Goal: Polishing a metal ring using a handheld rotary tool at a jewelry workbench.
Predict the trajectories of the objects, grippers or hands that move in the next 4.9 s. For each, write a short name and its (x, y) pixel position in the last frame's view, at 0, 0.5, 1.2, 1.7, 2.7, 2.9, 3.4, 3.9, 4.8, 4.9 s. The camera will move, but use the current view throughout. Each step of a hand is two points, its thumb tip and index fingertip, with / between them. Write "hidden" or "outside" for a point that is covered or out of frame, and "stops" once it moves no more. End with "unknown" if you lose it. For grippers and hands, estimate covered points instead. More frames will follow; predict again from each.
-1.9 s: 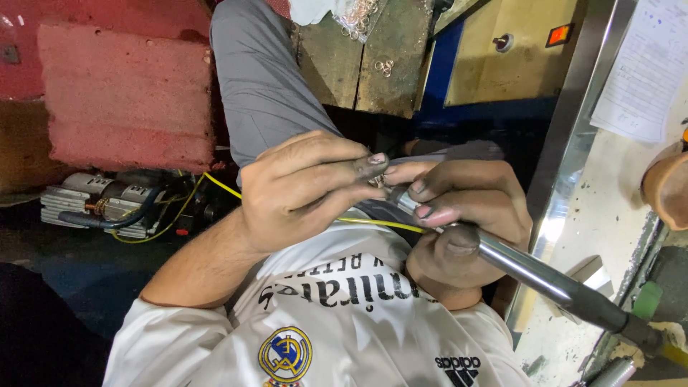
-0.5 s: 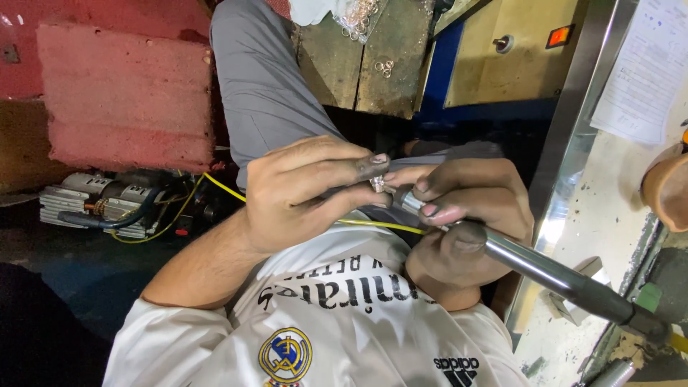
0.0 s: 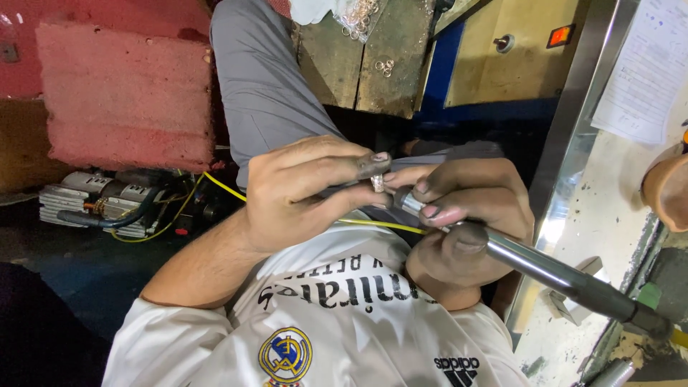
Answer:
left hand: (385, 202)/(374, 176) (389, 205)/(373, 173) (385, 201)/(366, 175) (384, 201)/(372, 173) (387, 199)/(378, 177) (388, 202)/(375, 177) (384, 196)/(383, 174) stops
right hand: (472, 236)/(436, 210) (410, 248)/(440, 214) (466, 237)/(427, 210) (456, 224)/(430, 209) (466, 235)/(434, 214) (481, 232)/(437, 211) (475, 228)/(433, 211) (461, 227)/(431, 216) (475, 235)/(435, 209) (473, 238)/(435, 208)

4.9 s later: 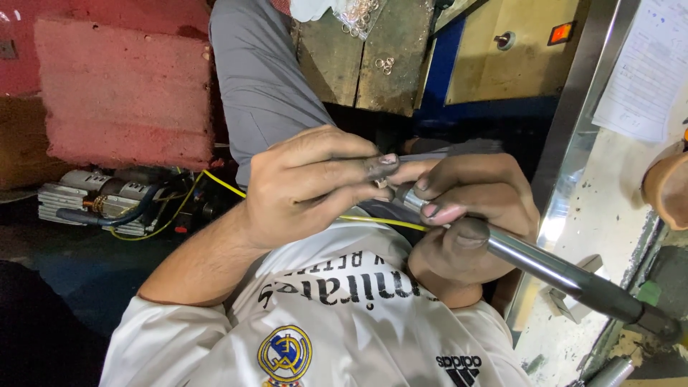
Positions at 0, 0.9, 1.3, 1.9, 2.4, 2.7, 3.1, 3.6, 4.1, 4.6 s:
steel rotary tool handpiece: (531, 257) (561, 238) (531, 256) (522, 257) stops
left hand: (384, 191)/(387, 168) (381, 188)/(372, 156) (379, 187)/(369, 172) (377, 188)/(367, 173) (377, 183)/(367, 172) (377, 186)/(368, 171) stops
right hand: (473, 235)/(435, 206) (506, 241)/(475, 198) (448, 231)/(442, 195) (455, 231)/(426, 198) (454, 221)/(433, 199) (460, 221)/(429, 203) (461, 223)/(430, 200) (459, 224)/(429, 198) (458, 231)/(425, 202) (463, 230)/(427, 199)

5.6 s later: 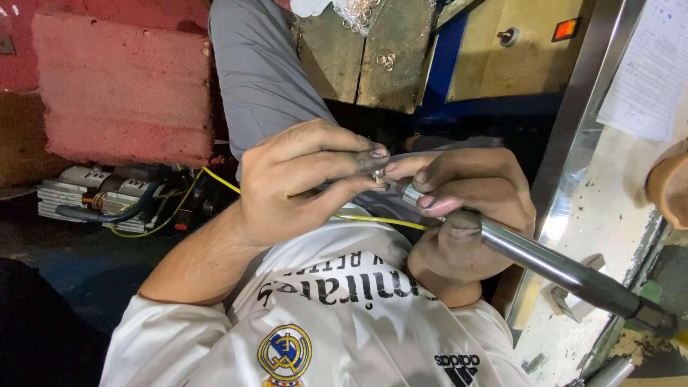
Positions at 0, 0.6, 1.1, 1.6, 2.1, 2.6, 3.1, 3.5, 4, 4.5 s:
right hand: (469, 224)/(431, 201) (463, 232)/(425, 199) (462, 233)/(422, 199) (467, 233)/(427, 200) (463, 233)/(425, 201) (461, 240)/(424, 199) (467, 227)/(429, 197) stops

